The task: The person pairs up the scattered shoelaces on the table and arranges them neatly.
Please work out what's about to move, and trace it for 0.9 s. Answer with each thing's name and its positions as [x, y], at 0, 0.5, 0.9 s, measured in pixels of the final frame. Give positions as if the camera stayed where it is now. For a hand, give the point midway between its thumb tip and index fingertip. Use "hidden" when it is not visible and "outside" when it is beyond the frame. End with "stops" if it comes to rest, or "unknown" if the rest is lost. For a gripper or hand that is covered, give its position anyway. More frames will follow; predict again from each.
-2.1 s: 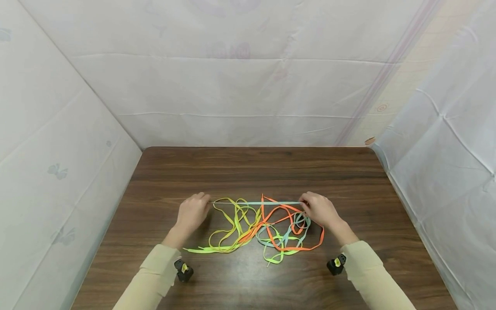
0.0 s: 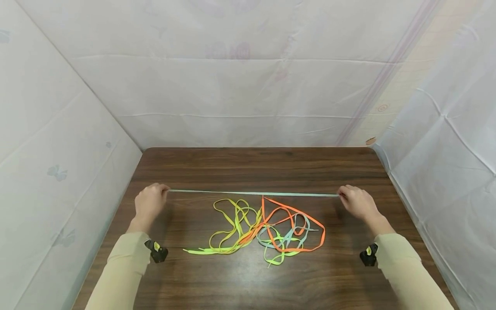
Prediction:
light blue shoelace: [253, 193] [256, 188] [258, 181]
left hand: [160, 191] [162, 186] [165, 180]
right hand: [334, 196] [339, 189] [338, 181]

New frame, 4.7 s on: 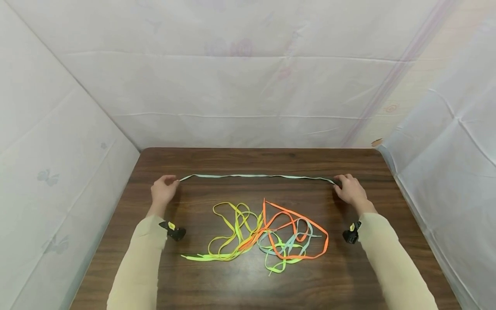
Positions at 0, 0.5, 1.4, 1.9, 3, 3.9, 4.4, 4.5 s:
light blue shoelace: [292, 239] [292, 239] [292, 239] [292, 239] [299, 232] [305, 230] stops
left hand: [168, 179] [176, 184] [199, 196] [219, 208] [249, 221] [286, 223] [296, 230] [297, 231]
right hand: [330, 182] [328, 188] [313, 208] [300, 219] [307, 216] stops

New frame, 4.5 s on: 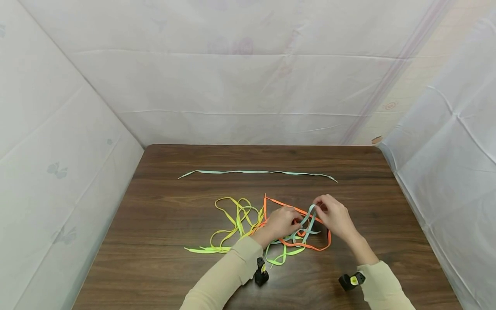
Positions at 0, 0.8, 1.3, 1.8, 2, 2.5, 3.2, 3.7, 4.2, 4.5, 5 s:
light blue shoelace: [305, 222] [306, 215] [303, 217] [294, 215] [291, 214] [282, 211] [271, 209] [265, 208] [262, 207] [262, 205] [259, 204]
left hand: [297, 225] [288, 220] [279, 222] [265, 219] [258, 217] [239, 212] [210, 208] [192, 206] [180, 209] [173, 207] [164, 203]
right hand: [309, 207] [316, 211] [316, 212] [316, 212] [317, 212] [319, 213] [326, 212] [331, 211] [337, 207] [340, 205] [342, 205]

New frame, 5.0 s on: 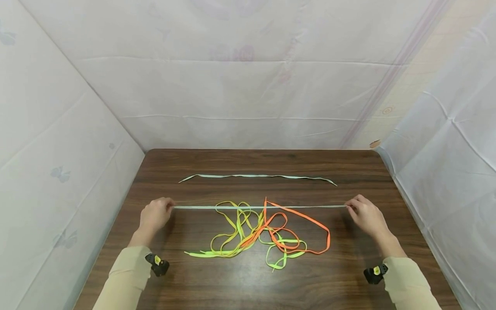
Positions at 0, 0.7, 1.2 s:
light blue shoelace: [260, 208] [258, 195] [259, 185]
left hand: [165, 207] [163, 193] [166, 183]
right hand: [342, 208] [341, 198] [339, 186]

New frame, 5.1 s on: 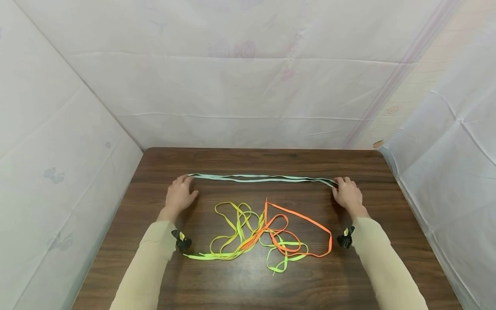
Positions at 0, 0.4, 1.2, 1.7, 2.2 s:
left hand: [187, 184] [197, 191] [210, 208] [208, 210] [209, 215]
right hand: [329, 184] [323, 189] [300, 193] [280, 198] [262, 203]

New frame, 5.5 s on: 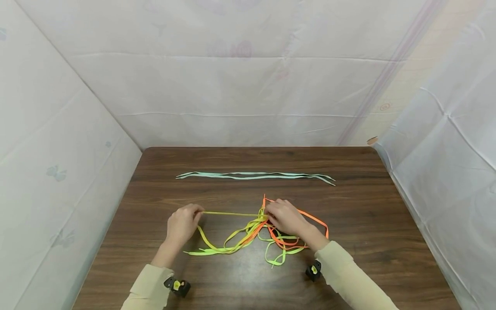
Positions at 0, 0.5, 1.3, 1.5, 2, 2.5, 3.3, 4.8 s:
yellow shoelace: [234, 214] [238, 212] [243, 211] [244, 209] [248, 208] [253, 207] [256, 209] [254, 192]
left hand: [196, 213] [190, 211] [181, 209] [179, 209] [175, 212] [174, 210] [165, 209] [158, 194]
right hand: [260, 217] [269, 218] [288, 214] [292, 212] [306, 207] [321, 207] [334, 208] [336, 191]

